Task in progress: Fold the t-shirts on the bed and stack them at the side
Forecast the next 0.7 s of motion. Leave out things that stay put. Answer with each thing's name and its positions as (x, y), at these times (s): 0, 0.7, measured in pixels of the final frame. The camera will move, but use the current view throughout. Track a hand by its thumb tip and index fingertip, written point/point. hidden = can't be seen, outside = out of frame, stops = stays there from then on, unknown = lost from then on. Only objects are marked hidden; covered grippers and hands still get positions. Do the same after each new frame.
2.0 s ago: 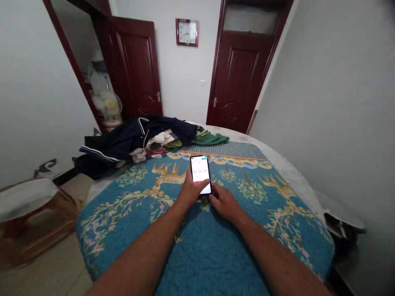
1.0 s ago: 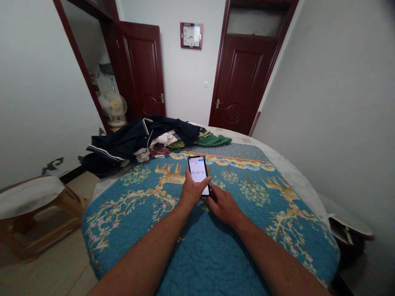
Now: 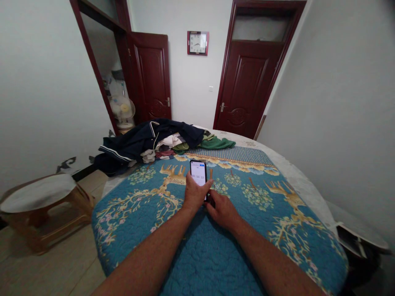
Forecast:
black smartphone: (199, 178) (178, 176)
left hand: (211, 180)/(194, 170) (188, 185)/(170, 163)

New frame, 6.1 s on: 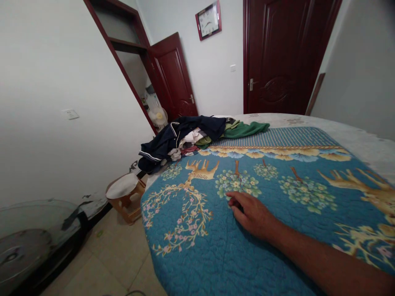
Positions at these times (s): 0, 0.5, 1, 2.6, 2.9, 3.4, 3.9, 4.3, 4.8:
dark green t-shirt with white print: (246, 129) (246, 129) (246, 129) (243, 116) (239, 134) (244, 175) (213, 166) (213, 167) (221, 174)
right hand: (235, 207)/(226, 196) (241, 203)/(230, 197) (251, 190)/(244, 185) (255, 52)/(253, 51) (277, 76)/(285, 62) (328, 115)/(344, 106) (276, 172)/(271, 170) (309, 166)/(303, 159) (305, 167)/(324, 153)

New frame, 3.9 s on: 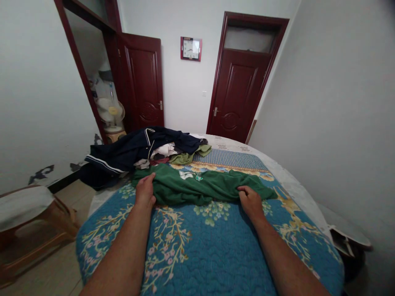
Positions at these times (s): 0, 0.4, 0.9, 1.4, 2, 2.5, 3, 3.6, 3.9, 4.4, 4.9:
dark green t-shirt with white print: (201, 186) (201, 187) (206, 193) (205, 192) (208, 191) (208, 181) (210, 193) stops
left hand: (156, 174)/(155, 174) (167, 184)/(167, 178) (172, 178)/(167, 178) (161, 174)/(158, 169) (172, 180)/(170, 174) (162, 175)/(155, 155) (176, 183)/(173, 181) (182, 182)/(183, 171) (179, 191)/(176, 176) (171, 187)/(171, 181) (164, 185)/(167, 180)
right hand: (242, 191)/(237, 189) (261, 187)/(256, 181) (258, 187)/(266, 177) (260, 187)/(260, 179) (254, 188)/(258, 180) (271, 182)/(275, 177) (246, 189)/(246, 181) (231, 188)/(229, 187) (232, 187)/(232, 182) (214, 205)/(216, 186) (239, 187)/(238, 186)

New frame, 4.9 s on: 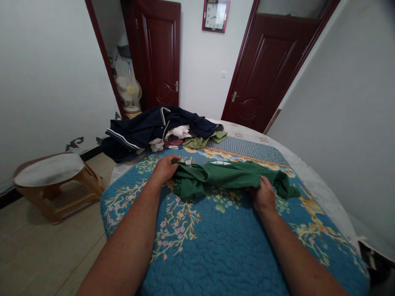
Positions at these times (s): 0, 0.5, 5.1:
dark green t-shirt with white print: (227, 176) (227, 175) (200, 189)
right hand: (256, 177)/(254, 175) (263, 176)/(260, 175) (309, 191)/(301, 190)

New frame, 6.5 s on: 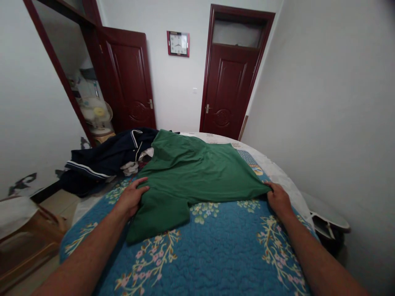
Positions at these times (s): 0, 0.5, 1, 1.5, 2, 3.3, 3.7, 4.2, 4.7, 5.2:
dark green t-shirt with white print: (194, 173) (204, 183) (206, 187) (202, 189) (203, 193) (204, 186) (212, 184) (213, 185) (209, 191) (207, 190)
left hand: (153, 185)/(148, 176) (145, 208)/(144, 196) (142, 218)/(142, 211) (138, 211)/(140, 200) (136, 218)/(140, 201) (145, 226)/(138, 236) (154, 192)/(152, 190) (149, 205)/(151, 199) (142, 197)/(142, 192) (150, 164)/(148, 165)
right hand: (269, 191)/(263, 183) (294, 214)/(289, 207) (296, 213)/(291, 208) (294, 217)/(287, 209) (250, 210)/(241, 206) (187, 227)/(186, 229) (197, 201)/(196, 198) (197, 208)/(192, 205) (196, 218)/(192, 212) (195, 214)/(189, 211)

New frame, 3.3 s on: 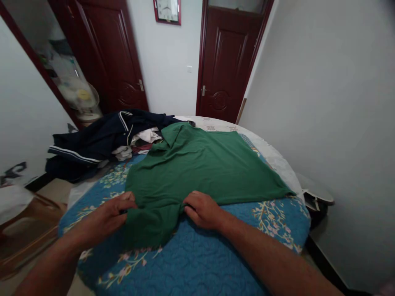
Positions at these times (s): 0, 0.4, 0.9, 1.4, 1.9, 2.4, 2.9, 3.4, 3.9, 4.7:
dark green t-shirt with white print: (201, 169) (208, 166) (210, 167) (206, 173) (204, 172) (199, 166) (190, 170) (189, 165) (188, 166) (191, 162)
left hand: (140, 207)/(134, 216) (149, 175)/(147, 173) (145, 188)/(146, 182) (136, 180)/(136, 175) (143, 148)/(141, 149) (163, 171)/(158, 161) (159, 194)/(160, 192) (199, 184)/(198, 174) stops
right hand: (184, 207)/(183, 208) (193, 182)/(192, 180) (194, 189)/(189, 186) (193, 198)/(188, 193) (192, 194)/(186, 191) (192, 196)/(186, 191) (207, 178)/(206, 171) (261, 179)/(260, 172) (295, 193)/(290, 191) (300, 193)/(297, 193)

